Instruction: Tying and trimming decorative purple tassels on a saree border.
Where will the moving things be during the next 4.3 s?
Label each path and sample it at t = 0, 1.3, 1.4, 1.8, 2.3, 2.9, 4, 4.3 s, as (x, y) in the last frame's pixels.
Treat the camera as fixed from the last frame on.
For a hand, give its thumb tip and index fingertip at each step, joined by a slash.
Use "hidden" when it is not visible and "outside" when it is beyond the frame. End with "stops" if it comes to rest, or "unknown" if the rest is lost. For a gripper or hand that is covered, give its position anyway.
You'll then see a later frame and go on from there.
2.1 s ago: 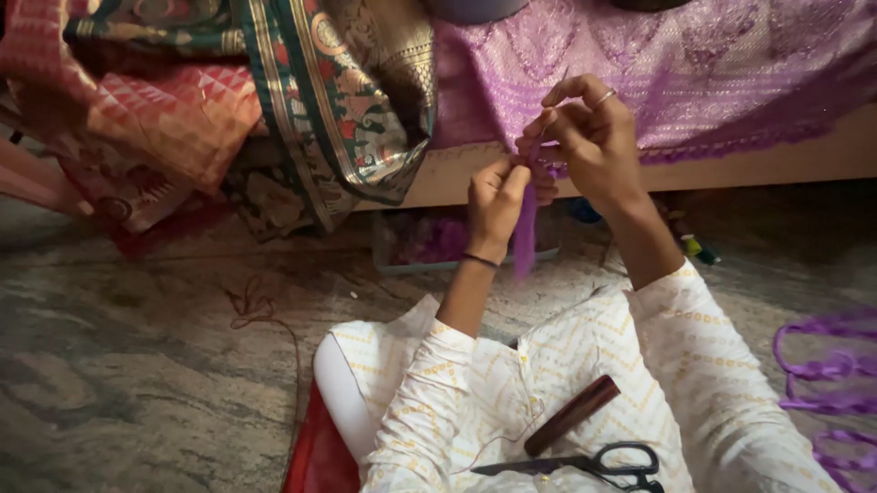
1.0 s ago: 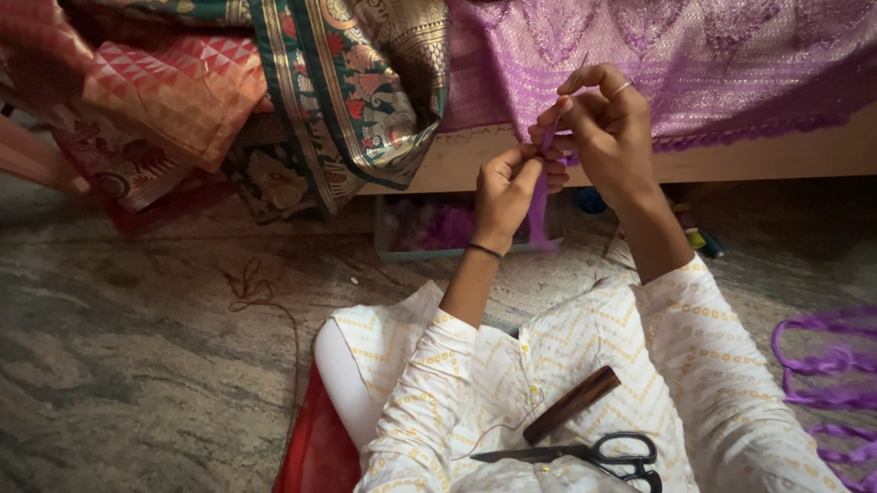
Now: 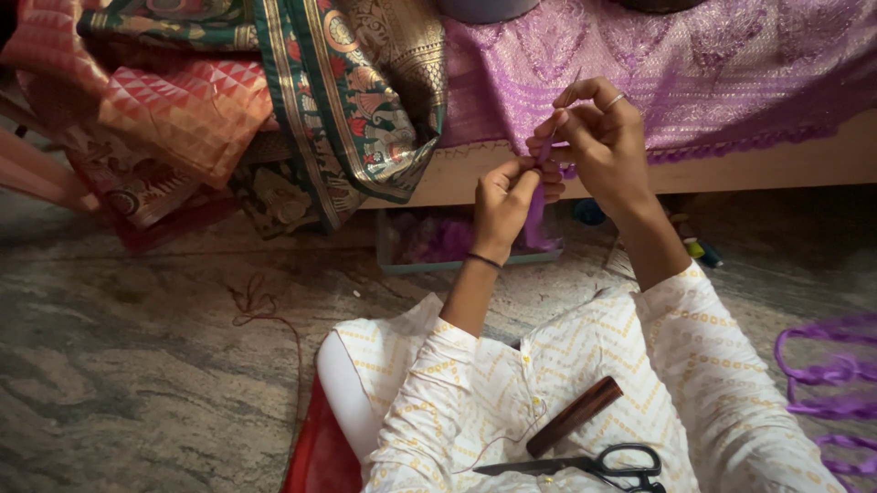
purple thread tassel: (536, 211) (534, 216) (534, 216) (534, 215) (537, 217) (536, 215) (533, 198) (539, 187)
left hand: (536, 169)/(552, 170) (536, 171)/(550, 172) (535, 170)/(550, 171) (536, 169)/(551, 170) (536, 168)/(550, 169) (534, 163)/(551, 167) (526, 159)/(534, 177) (533, 154)/(549, 164)
right hand: (562, 108)/(555, 108) (560, 109)/(555, 107) (560, 110)/(555, 109) (559, 110)/(555, 109) (560, 109)/(555, 109) (561, 97)/(553, 93) (579, 54)/(570, 36) (596, 3)/(577, 10)

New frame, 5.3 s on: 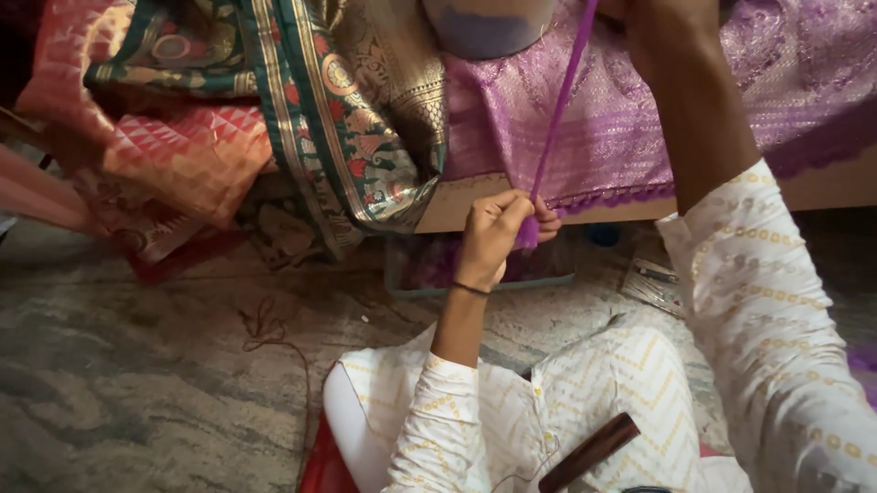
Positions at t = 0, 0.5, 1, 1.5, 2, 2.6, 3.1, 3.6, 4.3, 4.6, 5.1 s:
purple thread tassel: (547, 148) (550, 140) (531, 208) (527, 236) (533, 237) (542, 248) (557, 259) (551, 248) (530, 233) (547, 252) (540, 245)
left hand: (528, 199)/(543, 212) (527, 207)/(543, 217) (527, 208)/(521, 189) (523, 215)/(508, 219) (524, 224)/(511, 224) (535, 201)/(552, 204) (533, 196)/(553, 205) (527, 210)/(540, 210) (524, 217)/(538, 217) (528, 209)/(530, 200) (540, 199)/(552, 201)

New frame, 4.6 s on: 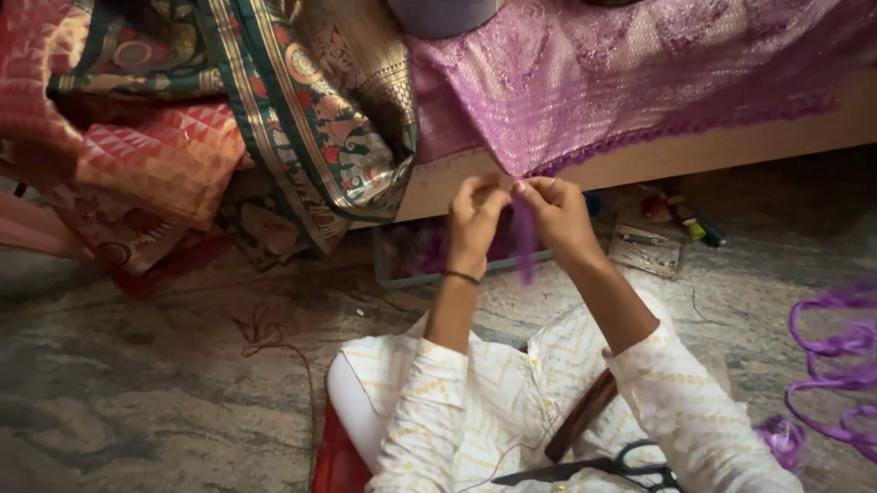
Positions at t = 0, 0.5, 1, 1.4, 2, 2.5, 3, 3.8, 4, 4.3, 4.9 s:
purple thread tassel: (525, 233) (517, 228) (532, 224) (525, 227) (518, 219) (515, 228) (518, 225) (515, 217) (520, 226) (522, 222) (510, 220)
brown comb: (582, 415) (582, 415) (582, 415) (591, 415) (598, 221) (582, 210) (573, 221) (599, 235) (600, 214) (607, 222) (540, 355)
left hand: (502, 193)/(502, 185) (512, 182)/(524, 183) (516, 185)/(533, 184) (516, 183)/(533, 184) (514, 177)/(530, 180) (508, 177)/(521, 181) (509, 177)/(523, 179) (514, 178)/(526, 183) (519, 183)/(523, 188) (515, 184)/(526, 185) (507, 193)/(518, 194)
right hand: (517, 188)/(508, 193) (517, 200)/(506, 204) (568, 385)/(557, 371) (587, 433)/(589, 426) (590, 235)/(559, 211) (578, 214)/(555, 191) (573, 225)/(557, 197) (586, 219)/(575, 205) (576, 196)/(556, 190) (572, 209)/(551, 204) (578, 332)/(574, 325)

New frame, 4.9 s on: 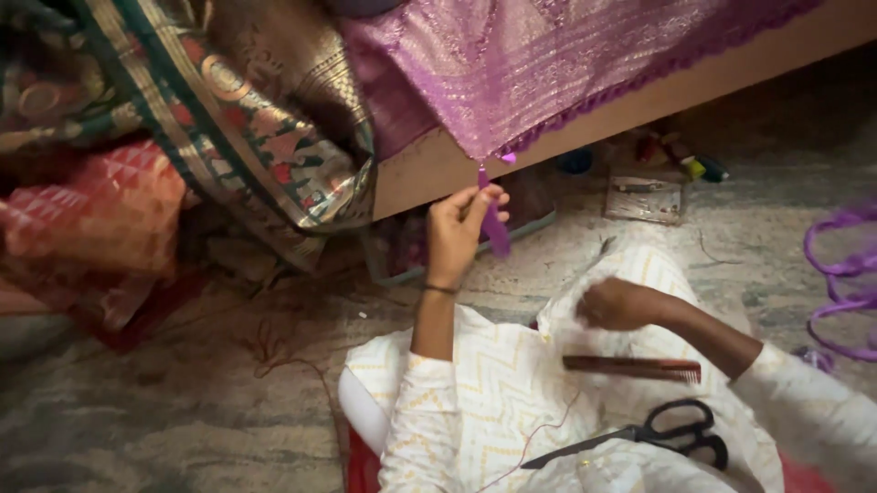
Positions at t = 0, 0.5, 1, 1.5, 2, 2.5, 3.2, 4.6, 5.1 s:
thin gold thread: hidden hidden hidden hidden hidden hidden (587, 70) hidden (727, 335)
left hand: (486, 195)/(498, 193) (480, 213)/(477, 207) (486, 191)/(499, 188) (480, 191)/(485, 190) (476, 187)/(480, 186) (477, 185)/(481, 186) (471, 186)/(475, 186) stops
right hand: (583, 320)/(578, 313) (494, 194)/(484, 199) (490, 204)/(479, 200) outside outside outside (588, 67)/(582, 62) (734, 372)/(711, 376) (709, 209)/(679, 209)

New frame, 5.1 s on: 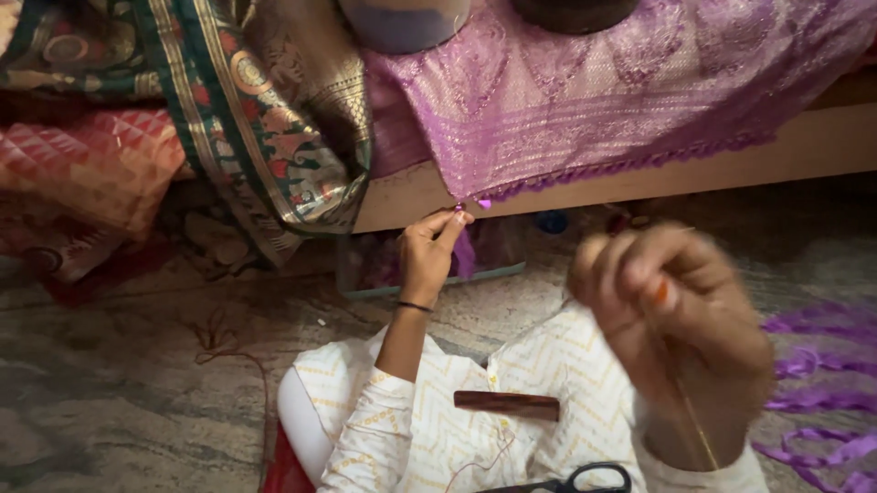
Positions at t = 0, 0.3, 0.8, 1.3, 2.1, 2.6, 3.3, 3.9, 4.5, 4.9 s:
purple thread tassel: (465, 251) (464, 254) (461, 259) (455, 259) (446, 257) (440, 255) (432, 237) (439, 246) (446, 255) (440, 238)
thin gold thread: (685, 404) (600, 340) (519, 279) (467, 209) (439, 196) (451, 224) (438, 207) (425, 214) (446, 220) (448, 219)
left hand: (460, 215)/(465, 217) (461, 218)/(465, 221) (464, 224)/(469, 225) (457, 222)/(462, 226) (445, 226)/(445, 223) (437, 223)/(442, 224) (431, 223)/(434, 220) (431, 223)/(427, 223) (443, 227)/(451, 231) (442, 221)/(441, 220)
right hand: (684, 286)/(658, 281) (645, 284)/(632, 274) (528, 269)/(527, 274) (469, 224)/(463, 214) (438, 215)/(430, 200) (468, 235)/(461, 221) (445, 213)/(439, 204) (433, 218)/(423, 209) (455, 230)/(450, 217) (469, 229)/(461, 220)

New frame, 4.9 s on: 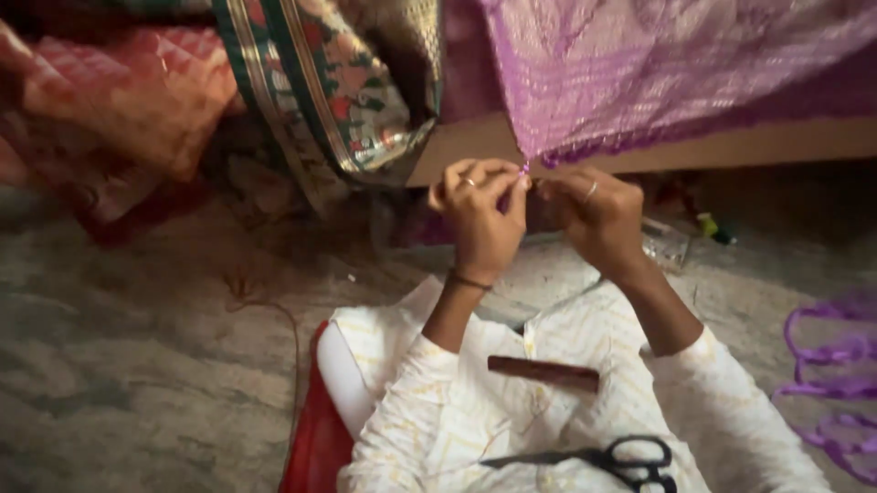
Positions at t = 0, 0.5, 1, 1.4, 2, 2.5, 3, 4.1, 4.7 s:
purple thread tassel: (521, 199) (517, 198) (536, 200) (538, 200) (539, 222) (556, 231) (557, 234) (529, 218) (527, 228)
thin gold thread: (533, 178) (539, 174) (523, 161) (547, 174) (542, 186) (557, 187) (558, 185) (540, 180) (538, 174)
left hand: (526, 180)/(524, 179) (533, 189)/(524, 193) (540, 187)/(532, 197) (548, 201)/(530, 190) (539, 189)/(532, 189) (550, 193)/(547, 188) (556, 198)/(548, 192) (529, 177)/(533, 176) (532, 176)/(526, 173)
right hand: (554, 191)/(548, 180) (552, 189)/(548, 180) (552, 187)/(544, 179) (559, 173)/(551, 176) (561, 181)/(552, 182) (567, 188)/(569, 186) (570, 196)/(560, 183) (550, 185)/(550, 190) (554, 170)/(552, 163)

